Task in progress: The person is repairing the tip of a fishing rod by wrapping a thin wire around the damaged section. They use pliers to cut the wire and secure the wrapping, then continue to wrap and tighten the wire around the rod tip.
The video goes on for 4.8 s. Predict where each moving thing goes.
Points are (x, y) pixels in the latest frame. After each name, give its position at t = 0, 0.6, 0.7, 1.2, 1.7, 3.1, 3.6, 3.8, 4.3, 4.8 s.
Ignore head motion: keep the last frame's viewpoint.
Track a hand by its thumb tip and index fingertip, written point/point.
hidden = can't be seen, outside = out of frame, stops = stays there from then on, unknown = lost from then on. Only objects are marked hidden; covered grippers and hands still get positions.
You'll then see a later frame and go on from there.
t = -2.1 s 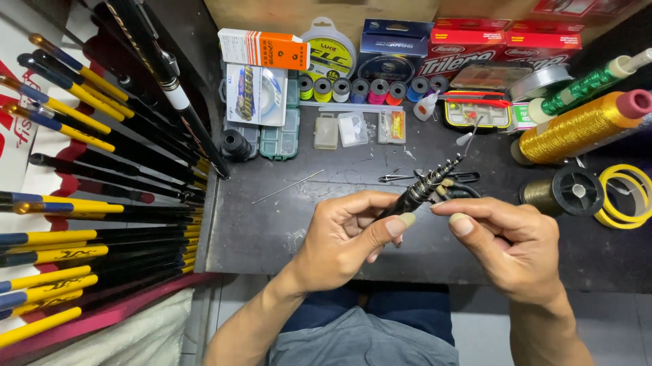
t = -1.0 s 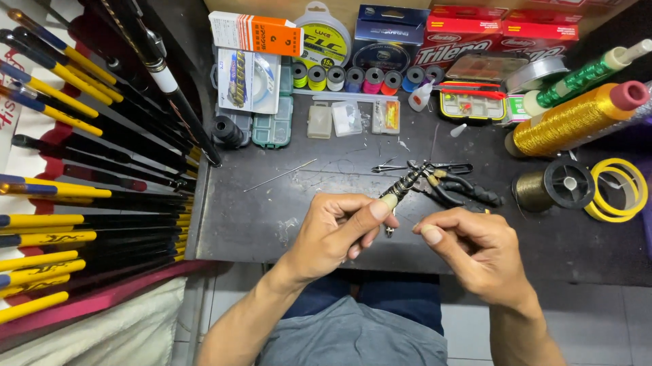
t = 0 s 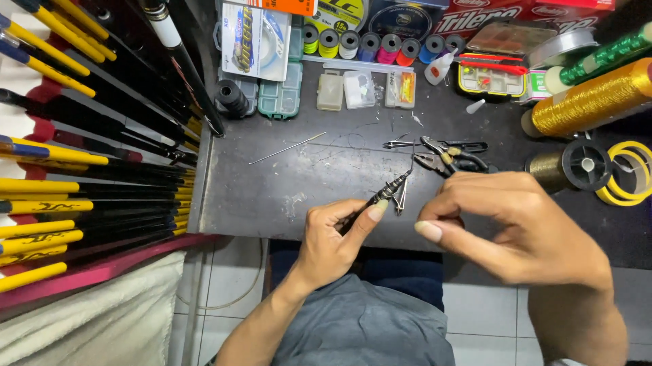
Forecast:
black telescopic fishing rod: (352, 219) (358, 232) (352, 233) (354, 238) (323, 230) (381, 184) (387, 124) (392, 102) (398, 83) (389, 79)
thin wrapping wire: hidden hidden hidden hidden hidden hidden (445, 107) (463, 78) (483, 51) (474, 57)
left hand: (380, 211)/(380, 219) (389, 225)/(389, 233) (383, 224)/(387, 226) (386, 230)/(387, 239) (361, 199)/(348, 194) (429, 119)/(437, 169) (436, 50)/(448, 107) (444, 31)/(452, 89) (449, 7)/(460, 70) (443, 6)/(454, 63)
right hand: (425, 228)/(431, 232) (421, 144)/(428, 152) (430, 167)/(467, 172) (434, 153)/(452, 154) (586, 213)/(565, 206) (546, 160)/(473, 82) (460, 108)/(439, 77) (488, 78)/(464, 75) (525, 66)/(503, 81) (517, 72)/(497, 86)

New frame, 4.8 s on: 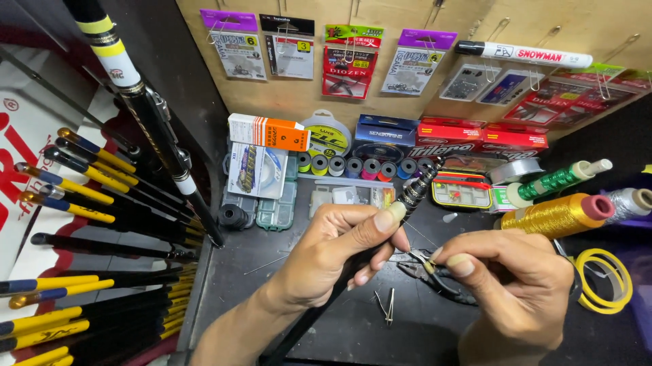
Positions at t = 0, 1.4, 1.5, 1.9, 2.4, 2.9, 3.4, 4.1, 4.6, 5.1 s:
thin wrapping wire: (422, 237) (403, 232) (403, 234) (402, 236) (402, 241) (401, 243) (401, 244) (401, 238) (432, 235) (434, 229)
right hand: (452, 258)/(443, 258) (435, 258)/(406, 238) (437, 255)/(414, 208) (446, 266)/(406, 217) (404, 274)/(387, 259) (401, 268)/(394, 249) (368, 292)/(404, 266) (418, 274)/(405, 260) (486, 268)/(469, 273) (492, 250)/(477, 245)

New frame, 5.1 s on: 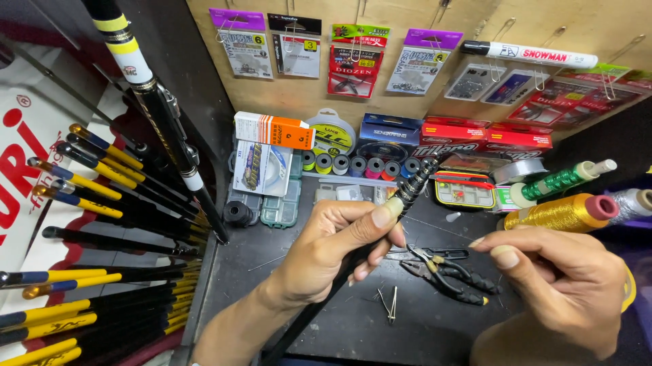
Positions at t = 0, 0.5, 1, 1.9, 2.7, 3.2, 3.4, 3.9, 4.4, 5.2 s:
black telescopic fishing rod: (352, 260) (354, 262) (352, 261) (352, 260) (358, 250) (353, 259) (357, 259) (362, 263) (369, 261) (374, 263)
thin wrapping wire: (438, 228) (442, 241) (440, 237) (452, 228) (458, 222) (453, 222) (456, 225) (457, 226) stops
left hand: (387, 214)/(401, 246) (388, 217)/(402, 248) (383, 215)/(410, 248) (411, 240)/(376, 217) (403, 229)/(370, 210) (400, 231)/(383, 230) (400, 227)/(397, 236) (406, 238)/(396, 234) (413, 241)/(398, 229) (422, 247)/(398, 230)
right hand: (495, 249)/(480, 244) (495, 272)/(487, 266) (495, 256)/(491, 258) (504, 255)/(505, 244) (521, 247)/(518, 242) (513, 247)/(507, 237) (517, 248)/(509, 239) (513, 250)/(509, 234) (512, 249)/(509, 239) (501, 250)/(500, 237)

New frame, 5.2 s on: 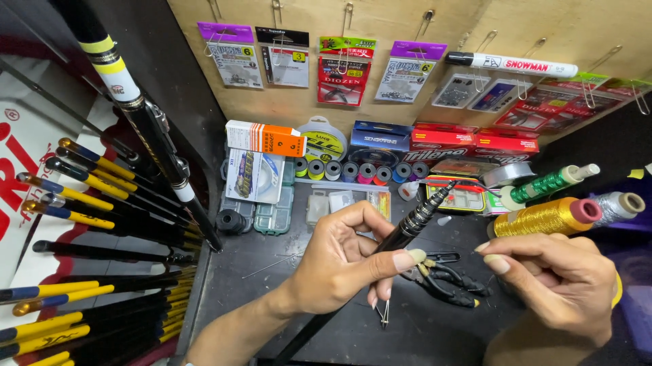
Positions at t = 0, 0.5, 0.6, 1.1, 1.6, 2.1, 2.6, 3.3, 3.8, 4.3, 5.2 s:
thin wrapping wire: (446, 240) (443, 239) (443, 239) (444, 243) (445, 239) (454, 252) (449, 240) (449, 252) (448, 241) (447, 242) (456, 252)
left hand: (410, 259)/(386, 241) (406, 258)/(388, 248) (406, 259)/(388, 247) (407, 257)/(384, 242) (402, 252)/(392, 255) (406, 256)/(382, 241) (404, 255)/(379, 241) (405, 255)/(378, 239) (400, 253)/(386, 245) (401, 250)/(397, 255) (406, 256)/(382, 243)
right hand: (488, 259)/(487, 246) (481, 256)/(476, 245) (480, 258)/(478, 247) (486, 267)/(481, 253) (487, 255)/(486, 247) (514, 289)/(512, 277) (504, 258)/(500, 250) (505, 285)/(505, 273) (500, 259)/(497, 251) (493, 262)/(488, 249) (518, 286)/(516, 272)

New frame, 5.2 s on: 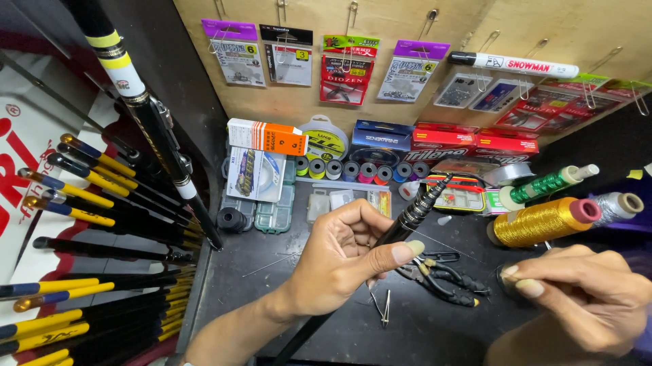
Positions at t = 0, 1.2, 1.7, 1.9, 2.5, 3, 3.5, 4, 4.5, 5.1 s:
thin wrapping wire: (457, 250) (449, 239) (447, 240) (447, 245) (446, 240) (445, 242) (446, 242) (449, 245) (448, 241) (447, 240)
left hand: (410, 252)/(385, 240) (405, 247)/(389, 245) (404, 251)/(407, 245) (411, 257)/(390, 230) (406, 253)/(392, 243) (416, 268)/(401, 235) (398, 248)/(413, 247) (408, 261)/(391, 231) (402, 248)/(401, 251) (405, 256)/(393, 243)
right hand: (519, 284)/(518, 269) (499, 259)/(496, 246) (490, 258)/(486, 247) (496, 271)/(493, 262) (488, 260)/(486, 247) (484, 260)/(481, 249) (491, 262)/(488, 247) (505, 276)/(499, 257) (499, 264)/(496, 247) (495, 259)/(494, 244)

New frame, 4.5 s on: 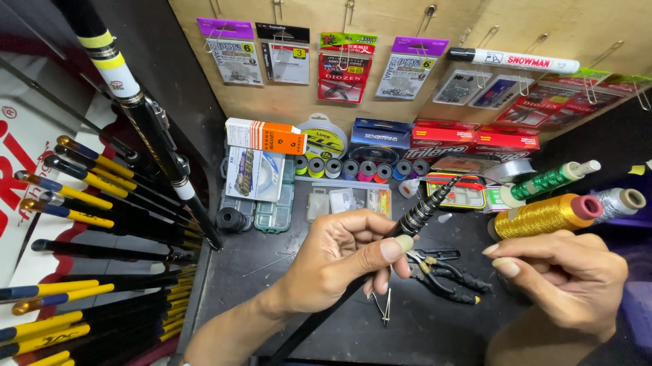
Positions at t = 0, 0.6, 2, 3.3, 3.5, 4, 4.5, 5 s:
black telescopic fishing rod: (359, 279) (357, 275) (348, 273) (358, 288) (358, 295) (354, 280) (360, 284) (361, 277)
thin wrapping wire: (448, 240) (447, 238) (461, 252) (456, 249) (454, 250) (454, 256) (454, 252) (454, 250)
left hand: (400, 248)/(400, 251) (404, 255)/(392, 242) (406, 258)/(383, 233) (404, 271)/(391, 254) (401, 268)/(400, 262) (410, 276)/(392, 238) (411, 277)/(395, 253) (414, 275)/(396, 233)
right hand: (499, 262)/(496, 245) (495, 257)/(494, 242) (534, 290)/(531, 274) (509, 271)/(510, 261) (505, 273)/(506, 260) (508, 288)/(510, 277) (507, 277)/(503, 266) (505, 276)/(500, 266)

